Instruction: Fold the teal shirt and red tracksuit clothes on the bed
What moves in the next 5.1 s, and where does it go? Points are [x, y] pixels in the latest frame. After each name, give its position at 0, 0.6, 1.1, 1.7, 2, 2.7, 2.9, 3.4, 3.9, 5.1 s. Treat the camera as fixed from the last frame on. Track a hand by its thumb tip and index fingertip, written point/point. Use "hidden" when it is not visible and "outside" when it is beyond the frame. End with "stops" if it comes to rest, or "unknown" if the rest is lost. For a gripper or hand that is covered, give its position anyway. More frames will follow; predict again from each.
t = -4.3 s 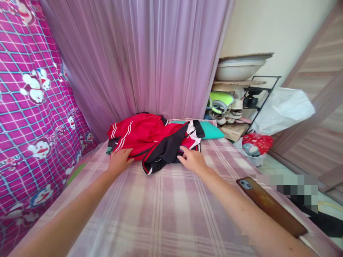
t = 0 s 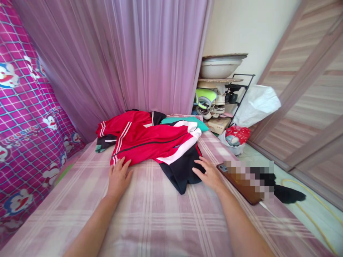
left hand: [130, 169]/[130, 161] [149, 176]/[151, 169] [169, 171]/[168, 163] [173, 146]/[168, 152] [188, 136]/[181, 143] [176, 154]/[173, 156] [157, 158]/[157, 158] [121, 166]/[121, 156] [120, 143]/[119, 139] [111, 118]/[114, 119]
right hand: [194, 169]/[193, 163] [194, 165]/[192, 170] [194, 161]/[191, 166] [199, 164]/[197, 160] [187, 168]/[189, 159] [201, 161]/[198, 157] [232, 158]/[235, 149] [169, 170]/[164, 162] [198, 149]/[197, 149] [194, 132]/[194, 131]

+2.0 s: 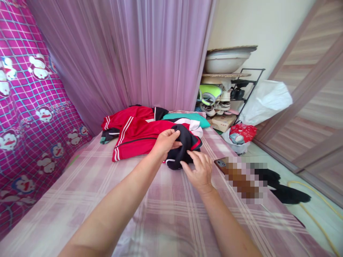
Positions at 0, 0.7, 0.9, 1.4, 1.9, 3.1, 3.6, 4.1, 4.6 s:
red, white and navy zip jacket with round badge: [155, 136] [158, 138] [160, 139] [159, 140] [159, 141] [159, 132] [146, 135] [147, 149] [150, 148]
left hand: [184, 129]/[178, 135] [173, 146]/[170, 149] [156, 150]/[156, 150] [123, 157]/[123, 148] [122, 135]/[122, 131] [114, 111]/[117, 112] [92, 137]/[98, 135] [94, 172]/[99, 176] [131, 166]/[132, 159]
right hand: [183, 160]/[185, 151] [198, 154]/[196, 151] [229, 152]/[232, 144] [167, 162]/[163, 154] [196, 144]/[195, 143] [193, 127]/[193, 125] [185, 153]/[182, 150] [182, 171]/[183, 174] [217, 173]/[216, 170]

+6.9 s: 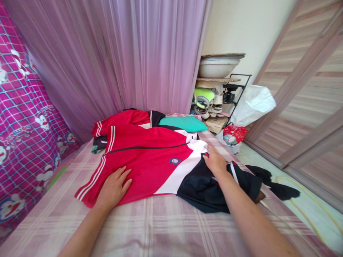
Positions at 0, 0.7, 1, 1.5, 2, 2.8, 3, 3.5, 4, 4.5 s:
left hand: [131, 180]/[130, 171] [136, 185]/[135, 172] [104, 161]/[104, 162] [108, 159]/[105, 164] [111, 158]/[108, 159] [104, 156]/[100, 154] [106, 155]/[104, 148] [122, 165]/[121, 157] [122, 164]/[123, 158] [130, 180]/[131, 169]
right hand: [203, 156]/[206, 148] [184, 151]/[187, 145] [186, 151]/[189, 145] [186, 150]/[190, 145] [191, 148]/[195, 146] [190, 149]/[193, 147] [190, 149]/[193, 146] [188, 148]/[190, 144] [191, 166]/[190, 157] [193, 168]/[192, 162]

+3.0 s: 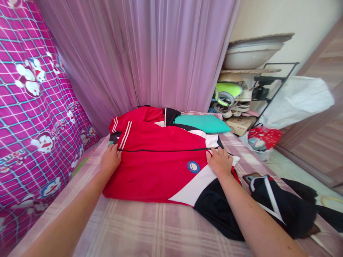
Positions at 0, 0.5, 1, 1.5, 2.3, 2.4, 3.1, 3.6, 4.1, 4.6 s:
red, white and navy zip jacket with round badge: [162, 158] [163, 158] [163, 158] [163, 158] [162, 161] [163, 161] [160, 165] [162, 166] [163, 165] [164, 163]
left hand: [121, 151]/[119, 144] [136, 162]/[135, 153] [135, 161]/[136, 155] [143, 179]/[144, 168] [125, 196]/[127, 195] [112, 198]/[119, 193] [102, 197]/[109, 192] [104, 198]/[108, 194] [135, 172]/[138, 169] [131, 162]/[129, 163]
right hand: [209, 152]/[212, 149] [207, 152]/[209, 146] [209, 173]/[209, 162] [212, 174]/[211, 168] [193, 204]/[190, 203] [188, 212]/[186, 208] [193, 208]/[192, 216] [190, 196]/[192, 202] [193, 198]/[196, 203] [201, 181]/[200, 184]

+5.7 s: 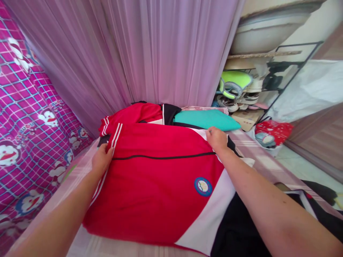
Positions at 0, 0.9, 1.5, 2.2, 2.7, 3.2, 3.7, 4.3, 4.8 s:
left hand: [111, 146]/[109, 145] [136, 189]/[132, 170] [136, 198]/[136, 183] [138, 192]/[140, 190] [139, 206]/[140, 201] [139, 216]/[144, 212] [141, 223]/[148, 214] [146, 208]/[148, 201] [148, 210]/[151, 206]
right hand: [208, 130]/[208, 131] [183, 188]/[179, 171] [208, 175]/[208, 162] [162, 205]/[153, 201] [161, 205]/[154, 200] [162, 204]/[154, 199] [163, 205]/[154, 197] stops

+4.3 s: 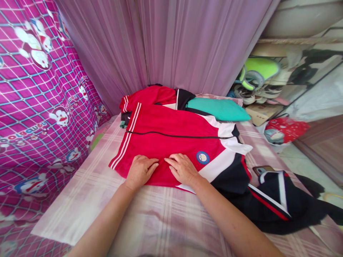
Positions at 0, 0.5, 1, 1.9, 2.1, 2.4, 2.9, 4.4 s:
left hand: [159, 165]/[160, 162] [160, 166]/[161, 165] [161, 170]/[163, 168] [158, 157]/[156, 159] [156, 155]/[157, 157] [158, 163]/[157, 157] [154, 160]/[154, 158] [158, 166]/[165, 162]
right hand: [170, 166]/[164, 160] [170, 166]/[163, 160] [171, 166]/[164, 163] [170, 166]/[162, 164] [170, 166]/[162, 161] [170, 165]/[164, 159] [169, 167]/[162, 160] [167, 160]/[168, 160]

